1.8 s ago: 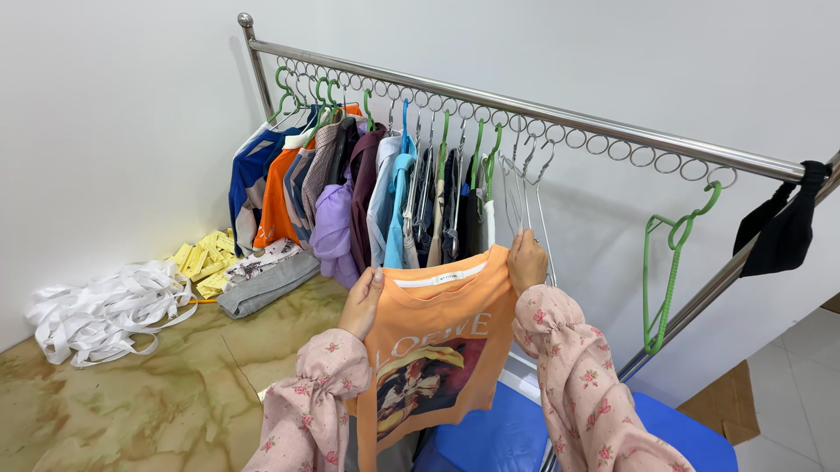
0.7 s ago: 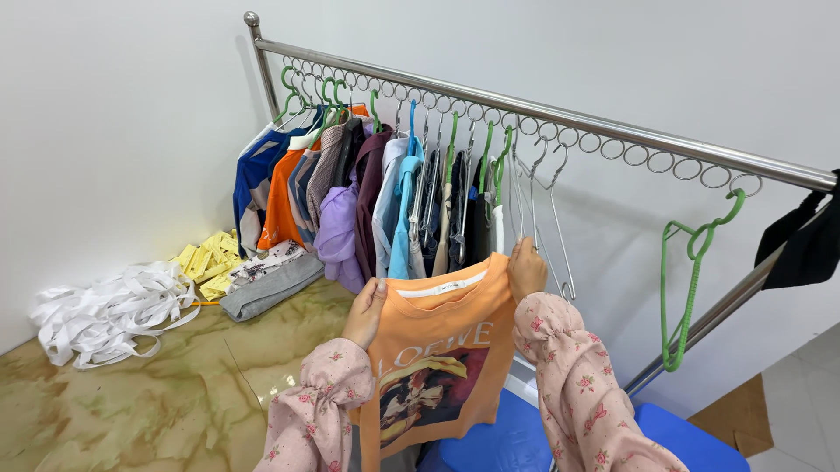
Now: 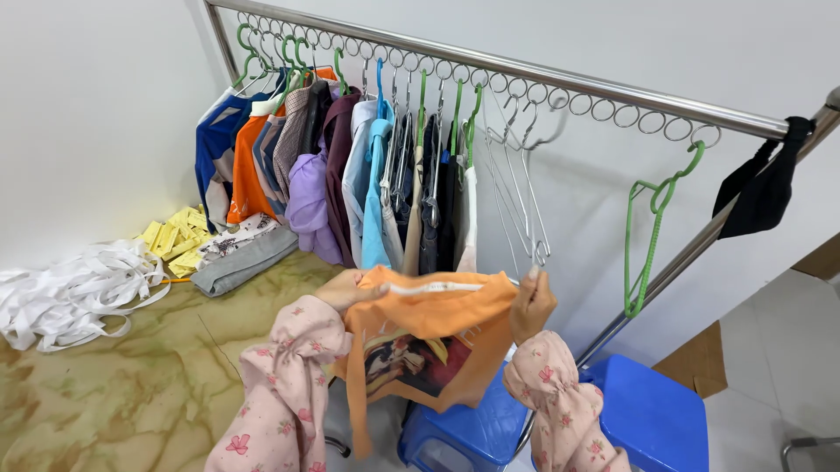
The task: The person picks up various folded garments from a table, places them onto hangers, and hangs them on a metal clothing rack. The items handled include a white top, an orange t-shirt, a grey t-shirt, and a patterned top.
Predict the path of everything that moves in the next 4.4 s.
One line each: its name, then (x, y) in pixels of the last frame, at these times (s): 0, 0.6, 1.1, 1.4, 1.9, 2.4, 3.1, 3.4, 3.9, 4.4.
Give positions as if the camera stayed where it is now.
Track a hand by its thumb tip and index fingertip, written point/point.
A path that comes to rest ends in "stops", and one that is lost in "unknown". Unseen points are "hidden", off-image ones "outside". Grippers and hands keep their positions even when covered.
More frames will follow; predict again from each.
orange printed t-shirt: (423, 338) (440, 336) (430, 358) (407, 383) (393, 378) (399, 380) (422, 374) (416, 374) (422, 394) (438, 392)
silver wire hanger: (503, 203) (428, 190) (406, 252) (428, 262) (480, 270) (459, 289) (475, 304) (468, 307) (444, 327) (443, 316)
left hand: (390, 289)/(386, 286) (367, 225)/(373, 232) (349, 242)/(363, 254) (385, 263)/(390, 254) (378, 286)/(385, 294) (373, 289)/(379, 297) (344, 318)/(343, 315) (349, 318)/(351, 316) (386, 352)/(377, 345) (376, 333)/(362, 339)
right hand: (534, 273)/(527, 292) (544, 253)/(529, 274) (477, 283)/(475, 297) (477, 240)/(461, 260) (516, 253)/(495, 278) (499, 271)/(484, 298) (483, 266)/(490, 287) (476, 266)/(486, 284) (426, 299)/(439, 297) (521, 344)/(520, 344)

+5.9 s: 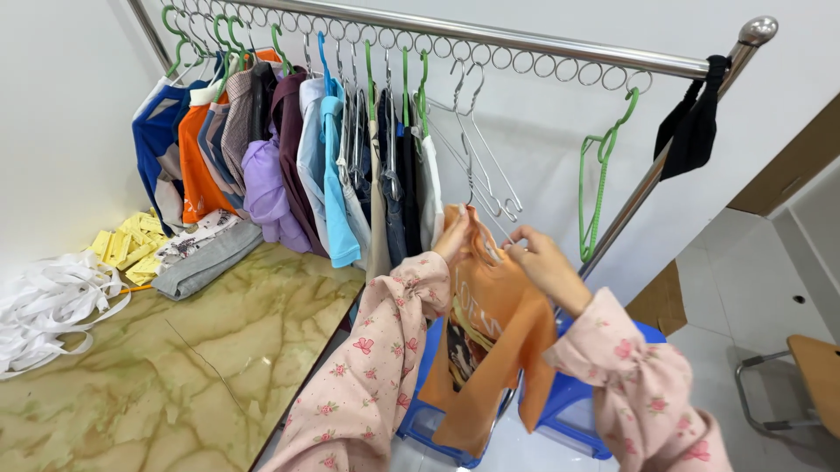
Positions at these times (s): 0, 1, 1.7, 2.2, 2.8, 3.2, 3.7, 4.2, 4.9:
orange printed t-shirt: (488, 321) (451, 193) (452, 202) (456, 215) stops
grey t-shirt: (210, 261) (210, 261) (210, 261) (210, 261) (210, 261) (210, 261) (210, 261) (210, 261) (226, 251)
silver wire hanger: (476, 226) (453, 117) (445, 121) (445, 121) (445, 121) (445, 121) (445, 121) hidden hidden
silver wire hanger: (471, 155) (471, 155) (458, 107) (463, 110) (473, 162) (467, 186) (230, 204) (102, 209) (146, 196)
left hand: (469, 204)/(468, 202) (452, 161)/(449, 181) (462, 200)/(447, 189) (440, 198)/(439, 188) (341, 220)/(350, 216) (302, 244)/(312, 243) (225, 279)/(236, 275) (170, 299)/(178, 310) (223, 293)/(194, 272)
right hand: (507, 251)/(503, 249) (459, 148)/(461, 145) (468, 164)/(471, 158) (472, 174)/(477, 173) (482, 240)/(488, 241) (475, 228)/(476, 232) (352, 212)/(342, 228) (261, 222)/(254, 238) (277, 230)/(269, 244)

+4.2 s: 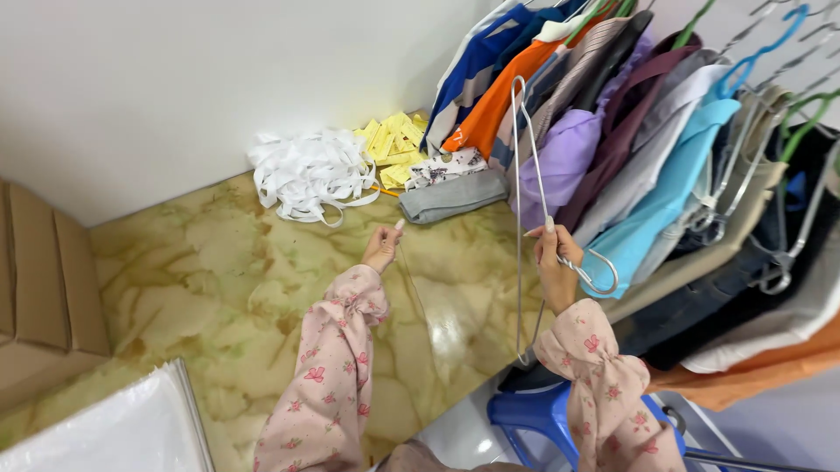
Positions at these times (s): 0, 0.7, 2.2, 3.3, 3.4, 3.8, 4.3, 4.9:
grey t-shirt: (454, 195) (454, 194) (550, 385) (566, 467) (556, 461) (569, 445) outside outside
silver wire hanger: (538, 236) (541, 237) (577, 383) (604, 424) (604, 431) (598, 414) (634, 430) (640, 434)
left hand: (402, 224)/(399, 233) (431, 231)/(417, 199) (518, 404)/(510, 421) (514, 380)/(519, 365) (514, 378)/(514, 363) (512, 365)/(522, 365) (575, 403)/(543, 387) (560, 414)/(548, 400)
right hand: (550, 225)/(530, 235) (551, 235)/(533, 243) (537, 390)/(559, 391) (563, 420)/(589, 433) (562, 428)/(590, 441) (562, 424)/(589, 427) (584, 417)/(588, 391) (592, 420)/(614, 435)

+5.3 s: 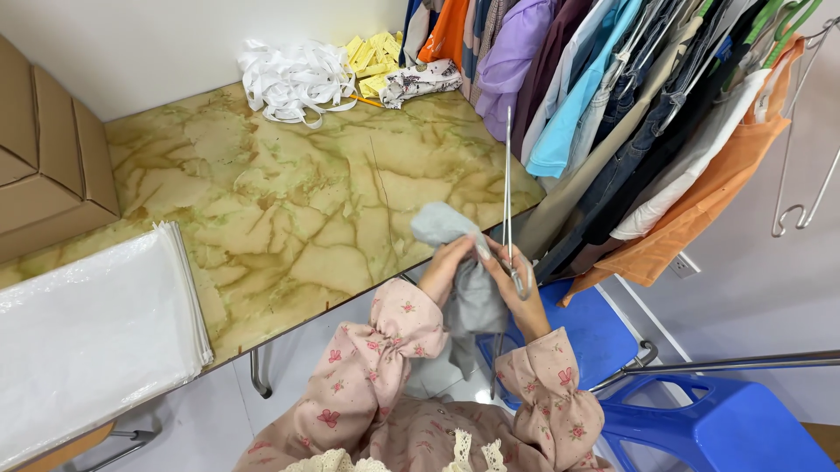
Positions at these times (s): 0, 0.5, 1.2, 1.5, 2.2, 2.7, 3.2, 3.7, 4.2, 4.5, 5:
grey t-shirt: (467, 275) (477, 270) (457, 290) (455, 274) (439, 294) (427, 290) (412, 292) (433, 304) (442, 299) (464, 314) (505, 309)
silver wire hanger: (507, 249) (521, 250) (504, 250) (494, 253) (517, 226) (540, 223) (566, 197) (497, 239) (499, 258) (508, 266) (536, 264)
left hand: (486, 231)/(485, 227) (453, 233)/(435, 224) (447, 234)/(446, 222) (463, 256)/(447, 239) (348, 259)/(353, 249) (391, 219)/(389, 210) (420, 240)/(421, 234) (439, 245)/(440, 240) (377, 220)/(371, 207) (396, 244)/(394, 231) (412, 257)/(412, 243)
right hand: (482, 249)/(501, 267) (495, 250)/(501, 261) (476, 275)/(495, 269) (468, 270)/(491, 265) (502, 228)/(527, 246) (571, 210)/(544, 231) (578, 207)/(549, 246) (560, 227)/(521, 270) (524, 252)/(526, 272) (534, 267)/(542, 288) (546, 252)/(571, 279)

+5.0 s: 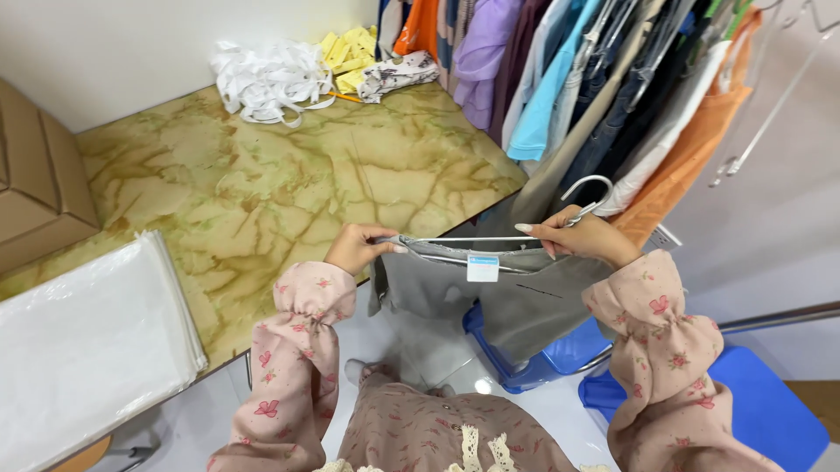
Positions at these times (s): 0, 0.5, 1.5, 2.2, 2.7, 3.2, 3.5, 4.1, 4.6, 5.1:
grey t-shirt: (492, 291) (492, 297) (536, 311) (667, 394) (684, 358) (675, 325) (665, 303) (664, 286) (662, 272) (661, 265)
silver wire hanger: (518, 245) (526, 237) (577, 250) (722, 280) (796, 234) (794, 192) (768, 160) (756, 142) (772, 117) (776, 110)
left hand: (399, 248)/(398, 235) (439, 245)/(439, 224) (482, 220)/(485, 213) (617, 206)/(626, 204) (687, 188)/(693, 163) (772, 157)/(766, 174) (753, 142)/(737, 147) (742, 125)/(711, 124) (758, 100)/(726, 98) (774, 92)/(733, 95)
right hand: (527, 232)/(552, 256) (531, 228)/(532, 236) (638, 303)/(627, 292) (735, 325)/(720, 329) (757, 275)/(735, 275) (764, 246)/(743, 247) (745, 213)/(734, 212) (730, 216)/(732, 200) (739, 199)/(732, 185) (746, 178)/(739, 168)

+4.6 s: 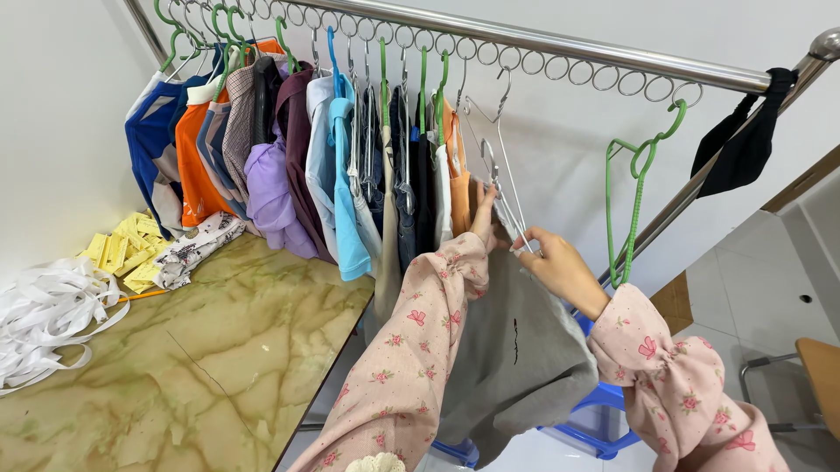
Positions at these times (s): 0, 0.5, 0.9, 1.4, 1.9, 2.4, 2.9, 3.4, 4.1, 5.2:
grey t-shirt: (514, 347) (511, 339) (498, 318) (492, 263) (479, 221) (470, 229) (479, 231) stops
silver wire hanger: (505, 216) (505, 208) (507, 186) (507, 150) (491, 117) (480, 130) (482, 139) (482, 139) (482, 139) hidden
silver wire hanger: (505, 160) (505, 160) (505, 160) (505, 160) (505, 160) (505, 160) (504, 153) (514, 180) (515, 198) (214, 276)
left hand: (495, 180)/(477, 178) (500, 173)/(480, 175) (484, 210)/(478, 200) (465, 214)/(468, 198) (465, 213)/(467, 198) (468, 216)/(468, 199) (482, 217)/(472, 221) (446, 230)/(448, 232) (341, 251)/(351, 254) (226, 298)/(228, 301)
right hand: (526, 260)/(516, 249) (521, 240)/(513, 231) (522, 225)/(518, 215) (514, 203)/(515, 190) (495, 167)/(496, 148) (482, 171)/(487, 161) (502, 169)/(495, 170) (510, 207)/(506, 209) (491, 264)/(491, 268) (263, 260)/(270, 281)

